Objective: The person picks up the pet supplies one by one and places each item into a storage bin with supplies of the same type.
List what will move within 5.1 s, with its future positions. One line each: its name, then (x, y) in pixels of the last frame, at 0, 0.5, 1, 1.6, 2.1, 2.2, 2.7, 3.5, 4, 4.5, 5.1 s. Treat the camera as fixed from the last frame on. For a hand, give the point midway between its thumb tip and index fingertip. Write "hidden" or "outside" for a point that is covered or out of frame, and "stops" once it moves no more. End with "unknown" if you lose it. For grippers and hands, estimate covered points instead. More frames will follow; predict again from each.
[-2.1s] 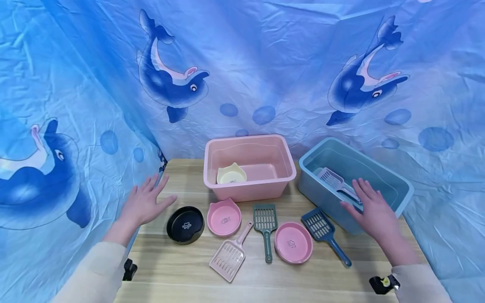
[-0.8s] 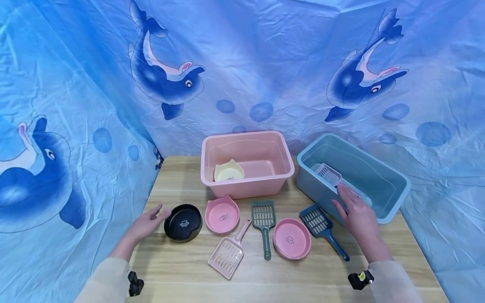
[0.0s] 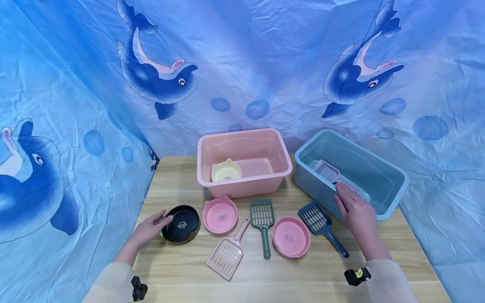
black pet bowl with paw print: (181, 225) (181, 225) (181, 225) (182, 224) (182, 224) (182, 223) (173, 208) (174, 177) (207, 155) (241, 151) (260, 161)
left hand: (161, 214) (162, 214) (162, 216) (160, 221) (160, 223) (159, 223) (149, 209) (150, 167) (186, 143) (226, 139) (249, 149)
right hand: (334, 192) (357, 206) (360, 207) stops

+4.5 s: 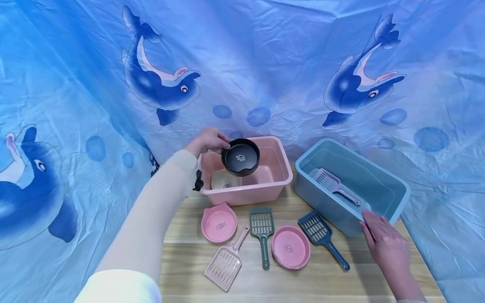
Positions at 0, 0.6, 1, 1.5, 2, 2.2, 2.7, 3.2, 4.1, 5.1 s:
black pet bowl with paw print: (240, 157) (259, 169) (261, 172) stops
left hand: (225, 145) (248, 156) (252, 159) (253, 161) (254, 161) (253, 161) (246, 152) (230, 156) (175, 181) (191, 217)

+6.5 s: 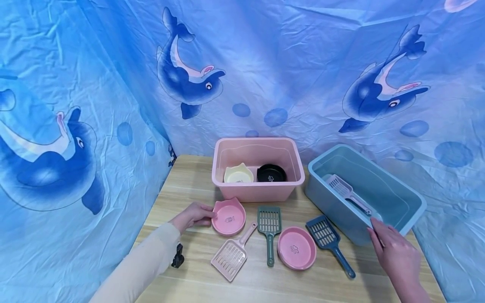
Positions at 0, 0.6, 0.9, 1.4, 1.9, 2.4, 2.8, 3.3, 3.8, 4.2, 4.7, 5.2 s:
pink cat-ear bowl with fish print: (228, 218) (228, 217) (223, 216) (209, 203) (220, 167) (240, 160) (243, 166) (243, 169) (243, 171) (241, 172) (243, 177) (243, 177)
left hand: (210, 215) (209, 215) (204, 214) (190, 195) (202, 156) (224, 149) (227, 158) (229, 161) (233, 161) (230, 162) (230, 157) (224, 144)

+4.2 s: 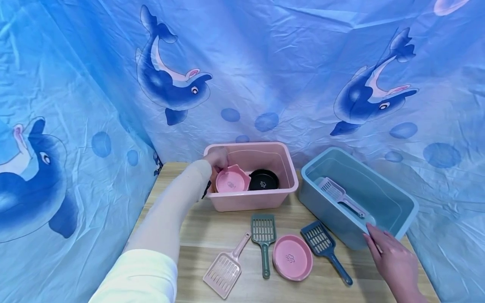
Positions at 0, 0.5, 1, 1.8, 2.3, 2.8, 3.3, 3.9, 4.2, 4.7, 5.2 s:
left hand: (220, 169) (220, 164) (212, 151) (196, 174) (201, 179) (199, 175) (201, 175) (201, 174) (203, 176) (211, 191) (212, 193)
right hand: (365, 233) (365, 233) (365, 234) (342, 219) (317, 214) (309, 217) (309, 223) (310, 228) (310, 227) (307, 227) (298, 229)

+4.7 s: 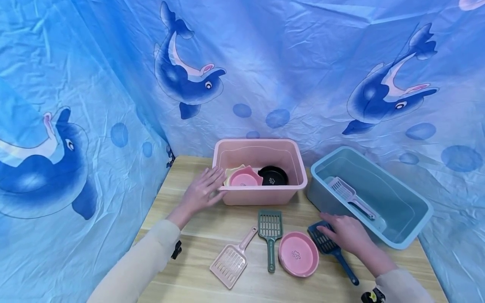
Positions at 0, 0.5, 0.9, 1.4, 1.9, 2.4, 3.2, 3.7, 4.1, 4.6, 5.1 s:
pink pet bowl with paw print: (299, 254) (299, 254) (299, 254) (299, 254) (298, 254) (298, 253) (297, 246) (294, 201) (280, 165) (277, 167) (277, 172)
right hand: (315, 225) (306, 226) (301, 227) (299, 235) (296, 240) (296, 240) (294, 229) (288, 182) (276, 147) (271, 153) (272, 159)

